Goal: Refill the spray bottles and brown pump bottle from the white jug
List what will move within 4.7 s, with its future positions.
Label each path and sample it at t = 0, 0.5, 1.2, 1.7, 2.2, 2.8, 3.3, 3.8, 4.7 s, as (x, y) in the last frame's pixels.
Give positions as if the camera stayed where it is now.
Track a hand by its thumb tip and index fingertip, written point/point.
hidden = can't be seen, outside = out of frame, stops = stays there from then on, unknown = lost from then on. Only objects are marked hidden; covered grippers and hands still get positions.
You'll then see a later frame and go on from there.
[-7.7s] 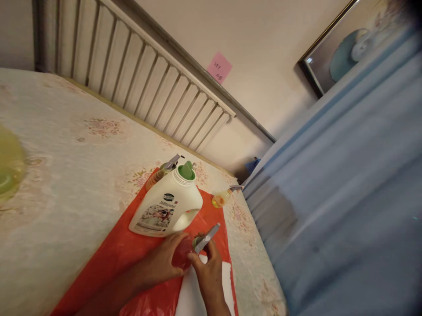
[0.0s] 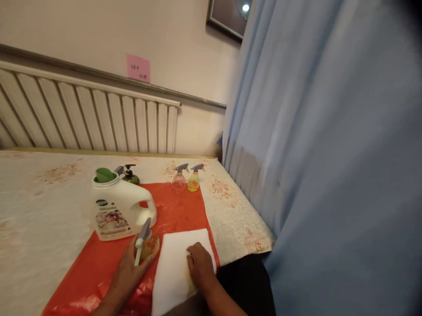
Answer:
gray spray head with tube: (146, 238) (142, 239) (140, 240) stops
right hand: (192, 258)/(186, 252) (185, 254)/(179, 250) (148, 240)/(143, 239) (142, 236)/(142, 242) (138, 240)/(135, 233) (136, 241)/(138, 236) (136, 241)/(137, 239) (136, 241)/(134, 237) (155, 235)/(148, 237)

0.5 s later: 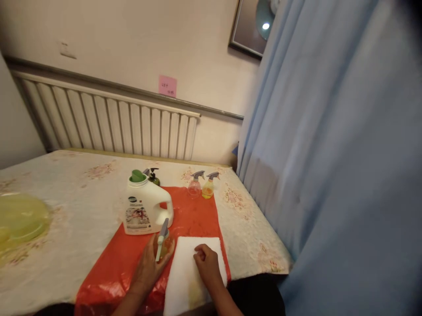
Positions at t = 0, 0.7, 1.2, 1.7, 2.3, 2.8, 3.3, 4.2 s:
right hand: (199, 256)/(193, 252) (167, 237)/(164, 235) (163, 232)/(162, 238) (160, 235)/(158, 229) (158, 236)/(160, 232) (159, 236)/(159, 234) (158, 236)/(157, 232) (174, 233)/(168, 233)

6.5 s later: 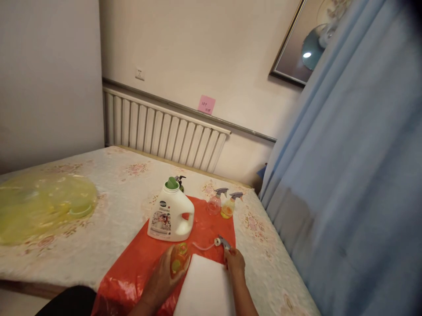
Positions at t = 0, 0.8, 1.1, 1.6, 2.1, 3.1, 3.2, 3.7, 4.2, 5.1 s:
yellow spray bottle body: (179, 259) (178, 258) (179, 260) (181, 257) (185, 257) (183, 259) (182, 259) (175, 252) (173, 252) (175, 257)
left hand: (181, 265)/(173, 246) (181, 266)/(174, 245) (183, 267)/(176, 245) (187, 266)/(180, 245) (187, 270)/(185, 246) (182, 275)/(184, 246) (181, 273)/(183, 245) (176, 264)/(178, 239) (173, 265)/(176, 239) (175, 273)/(179, 239)

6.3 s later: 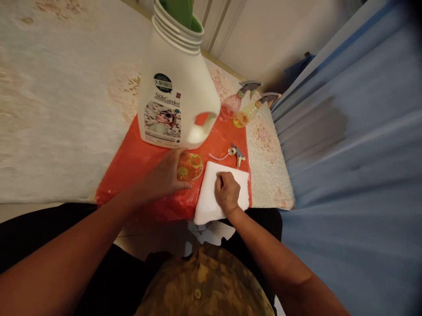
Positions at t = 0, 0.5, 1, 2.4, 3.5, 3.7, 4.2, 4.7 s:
yellow spray bottle body: (189, 167) (190, 166) (188, 166) (187, 167) (195, 160) stops
white detergent jug: (177, 90) (177, 90) (177, 90) (159, 51) (277, 170) (274, 178) (273, 186) (272, 184)
right hand: (220, 178)/(216, 175) (220, 179)/(216, 175) (220, 177)/(216, 173) (196, 56)/(200, 59) (303, 152)/(302, 154) (297, 162)/(285, 152) (294, 172)/(274, 160) (288, 169)/(270, 159)

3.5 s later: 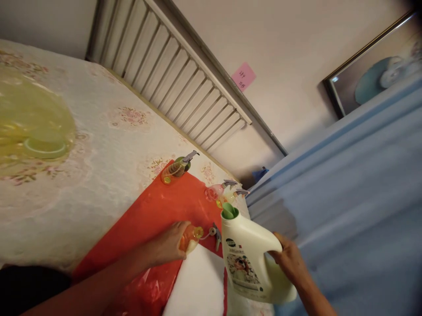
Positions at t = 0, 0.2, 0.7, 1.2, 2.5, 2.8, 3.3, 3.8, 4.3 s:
white detergent jug: (252, 261) (250, 269) (248, 277) (248, 274) stops
right hand: (267, 247)/(267, 248) (264, 255)/(256, 244) (262, 265)/(248, 251) (258, 261)/(246, 249) (261, 257)/(249, 252) (261, 257)/(250, 253) (262, 257)/(249, 252) (262, 257)/(247, 247) (263, 258)/(251, 253)

